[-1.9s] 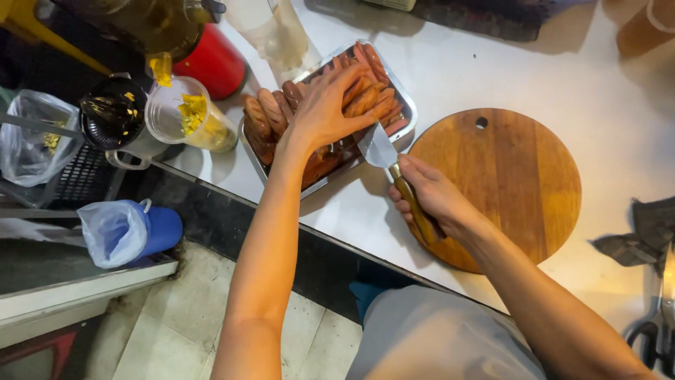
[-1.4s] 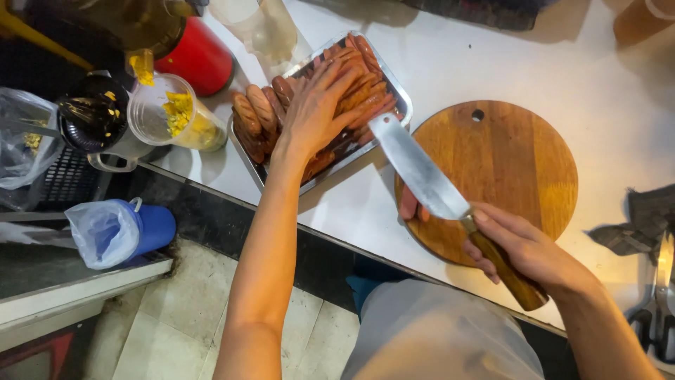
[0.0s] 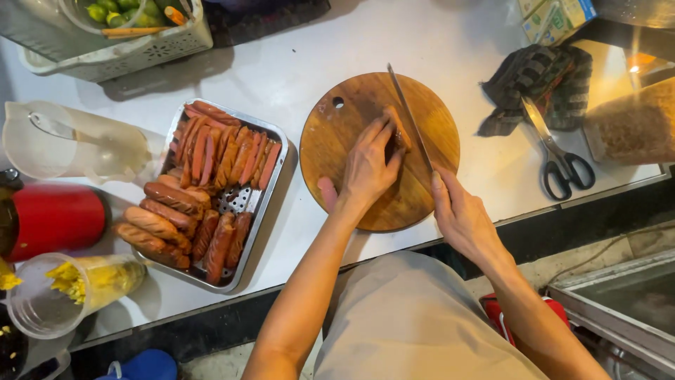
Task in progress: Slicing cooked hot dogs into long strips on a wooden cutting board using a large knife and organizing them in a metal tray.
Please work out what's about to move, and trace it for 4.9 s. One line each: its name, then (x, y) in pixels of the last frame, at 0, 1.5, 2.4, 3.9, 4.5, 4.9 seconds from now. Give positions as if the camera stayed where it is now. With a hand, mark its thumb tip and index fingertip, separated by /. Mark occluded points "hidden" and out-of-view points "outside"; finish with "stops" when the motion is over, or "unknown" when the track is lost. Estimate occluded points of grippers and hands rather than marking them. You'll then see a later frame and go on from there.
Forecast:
large knife with wooden handle: (426, 156) (436, 189) (438, 186) (423, 186) (438, 167) (476, 182)
orange scored sausage half: (398, 127) (392, 127) (426, 128) (426, 128) (426, 128) (422, 118)
orange sausage half with pink cut face: (327, 193) (327, 193) (394, 145) (400, 150) (416, 137) (415, 134)
left hand: (403, 153)/(395, 122) (399, 156)/(391, 122) (410, 151)/(401, 129) (404, 167)/(401, 141) (416, 158)/(410, 124) (433, 151)/(409, 97)
right hand: (436, 179)/(428, 168) (448, 205)/(436, 197) (446, 213)/(441, 196) (431, 206)/(424, 199) (446, 194)/(442, 181) (494, 199)/(474, 191)

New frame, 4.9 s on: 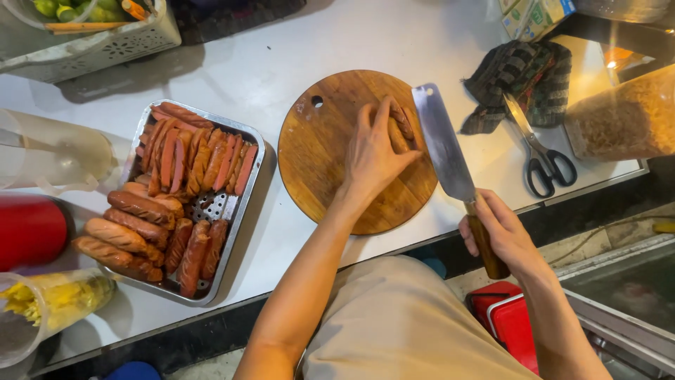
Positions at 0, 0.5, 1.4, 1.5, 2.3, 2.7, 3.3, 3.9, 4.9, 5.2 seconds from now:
large knife with wooden handle: (460, 182) (436, 194) (237, 197) (266, 191) (347, 162) (354, 171) (359, 166) (405, 159) (408, 171) (409, 163)
orange scored sausage half: (403, 119) (406, 126) (127, 181) (138, 178) (141, 183) (147, 190) (156, 188) stops
orange sausage half with pink cut face: (397, 135) (399, 130) (132, 187) (133, 188) (141, 197) (147, 205) (158, 208) stops
dark red sausage: (194, 259) (194, 259) (194, 259) (194, 259) (194, 259) (194, 259) (187, 250) (357, 132) (382, 141) (382, 137)
left hand: (416, 152)/(389, 99) (420, 141)/(390, 106) (156, 174)/(125, 167) (157, 178)/(129, 171) (167, 189)/(120, 164) (173, 203)/(125, 177) (185, 273)/(165, 266) (364, 141)/(348, 138) (374, 157)/(373, 127) (378, 154)/(375, 125)
right hand: (478, 198)/(458, 190) (454, 204)/(432, 195) (260, 192)/(248, 207) (291, 188)/(278, 203) (369, 168)/(353, 171) (374, 177)/(360, 180) (379, 175)/(365, 174) (417, 190)/(413, 176) (416, 196)/(412, 176) (418, 189)/(412, 170)

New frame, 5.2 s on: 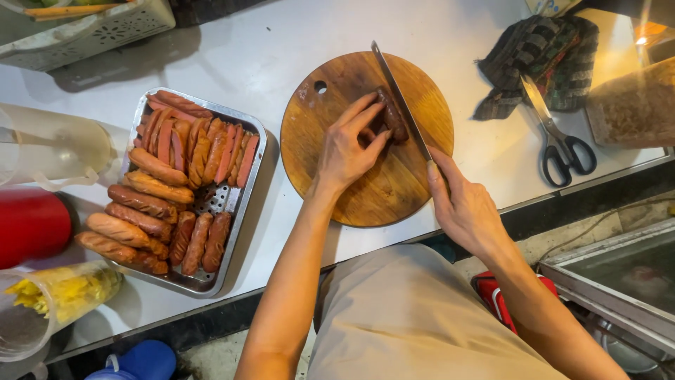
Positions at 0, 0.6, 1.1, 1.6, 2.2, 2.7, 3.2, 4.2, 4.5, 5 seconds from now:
large knife with wooden handle: (420, 141) (415, 146) (427, 168) (422, 157) (412, 149) (430, 182) (400, 182) (421, 162) (420, 159) (410, 151)
dark red sausage: (216, 242) (216, 242) (216, 242) (216, 242) (216, 242) (216, 242) (212, 236) (386, 127) stops
left hand: (386, 132)/(384, 102) (388, 134)/(385, 104) (388, 136)/(384, 106) (388, 136)/(384, 107) (385, 132)/(381, 103) (333, 154)/(322, 128) (216, 251)/(197, 228) (382, 137)/(372, 116) (385, 143)/(380, 119) (389, 146)/(382, 122)
right hand: (429, 168)/(423, 149) (427, 174)/(423, 159) (441, 200)/(436, 180) (435, 190)/(432, 173) (422, 183)/(419, 171) (443, 212)/(440, 196) (421, 209)/(418, 192) (434, 184)/(428, 168) (433, 184)/(429, 167) (426, 182)/(421, 166)

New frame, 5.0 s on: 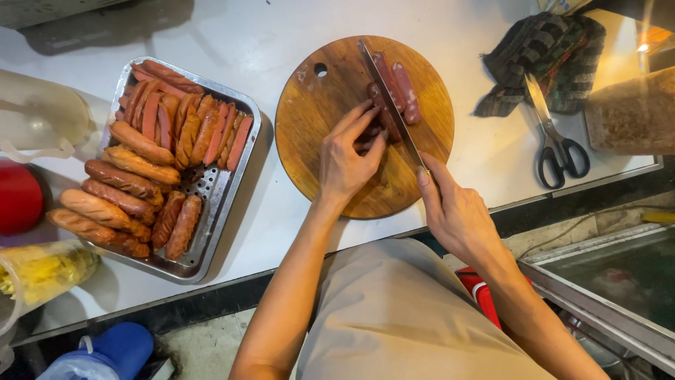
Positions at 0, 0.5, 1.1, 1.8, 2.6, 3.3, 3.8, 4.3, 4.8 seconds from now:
large knife with wooden handle: (409, 141) (411, 147) (415, 157) (404, 135) (417, 186) (420, 172) (406, 157) (400, 154) (403, 142)
reddish-brown sausage: (184, 227) (184, 227) (184, 227) (184, 227) (184, 227) (234, 201) (374, 130) (367, 127) (372, 121)
left hand: (388, 134)/(382, 109) (386, 133)/(380, 108) (385, 133)/(381, 109) (390, 135)/(380, 106) (322, 162)/(311, 150) (255, 215)/(230, 201) (374, 144)/(362, 118) (371, 147)/(361, 117) (378, 140)/(371, 113)
right hand: (423, 174)/(419, 157) (425, 182)/(420, 165) (431, 194)/(426, 177) (416, 170)/(411, 155) (432, 220)/(425, 201) (433, 201)/(428, 189) (420, 188)/(416, 170) (415, 186)/(410, 168) (418, 180)/(414, 163)

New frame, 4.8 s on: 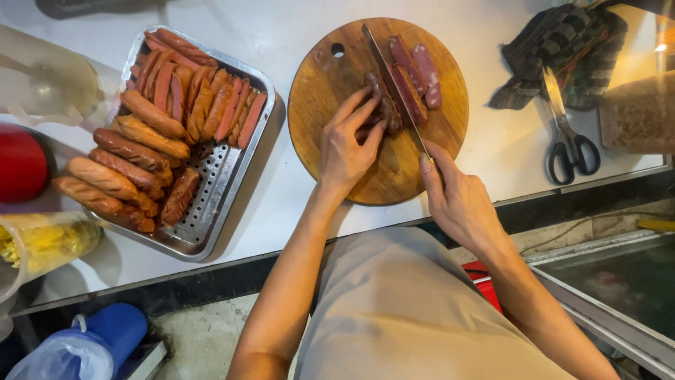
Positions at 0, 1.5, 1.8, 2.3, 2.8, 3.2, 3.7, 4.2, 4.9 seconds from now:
large knife with wooden handle: (411, 127) (413, 148) (407, 138) (418, 165) (435, 187) (419, 159) (423, 152) (416, 154) (404, 146)
dark red scored sausage: (179, 196) (179, 196) (179, 196) (179, 196) (179, 196) (179, 196) (243, 159) (378, 119) (372, 112)
left hand: (387, 125)/(381, 97) (382, 121)/(379, 98) (381, 120)/(376, 96) (376, 118)/(363, 94) (363, 128)/(345, 94) (286, 151)/(278, 143) (259, 178)/(238, 165) (375, 126)/(364, 110) (371, 119)/(362, 103)
right hand: (425, 164)/(421, 149) (422, 183)/(418, 170) (419, 172)/(415, 161) (429, 198)/(424, 183) (449, 218)/(444, 203) (440, 198)/(437, 181) (443, 189)/(438, 175) (429, 181)/(422, 165) (418, 176)/(412, 161)

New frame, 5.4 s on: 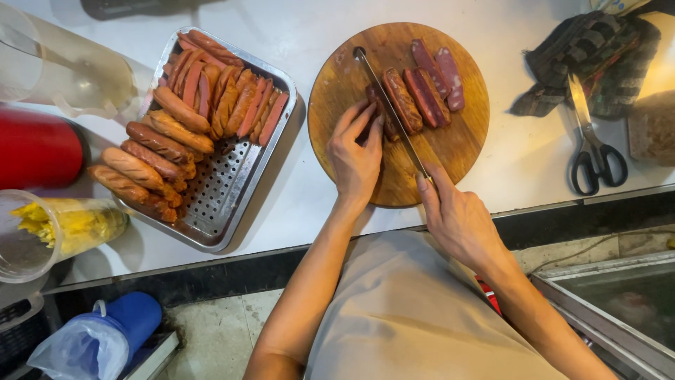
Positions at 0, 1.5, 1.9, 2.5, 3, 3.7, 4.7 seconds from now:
large knife with wooden handle: (411, 150) (437, 196) (431, 186) (487, 131) (431, 159) (461, 153) (455, 139)
dark red sausage: (440, 75) (440, 75) (440, 75) (440, 75) (381, 100) hidden (376, 89)
dark red sausage: (427, 98) (427, 98) (427, 98) (427, 98) (382, 120) (418, 106) (418, 106)
reddish-brown sausage: (402, 101) (402, 101) (402, 101) (402, 101) (357, 122) (429, 93) (430, 94)
dark red scored sausage: (383, 113) (383, 113) (375, 109) (379, 109) (341, 130) (324, 128) (324, 128)
left hand: (380, 117)/(374, 101) (374, 118)/(365, 100) (374, 119)/(358, 100) (412, 110)/(376, 71) (384, 124)/(344, 77) (428, 77)/(431, 58) (427, 130)/(429, 95)
right hand: (423, 183)/(421, 168) (446, 224)/(439, 205) (445, 215)/(440, 196) (482, 170)/(483, 149) (438, 189)/(434, 169) (467, 181)/(462, 166) (461, 168)/(456, 154)

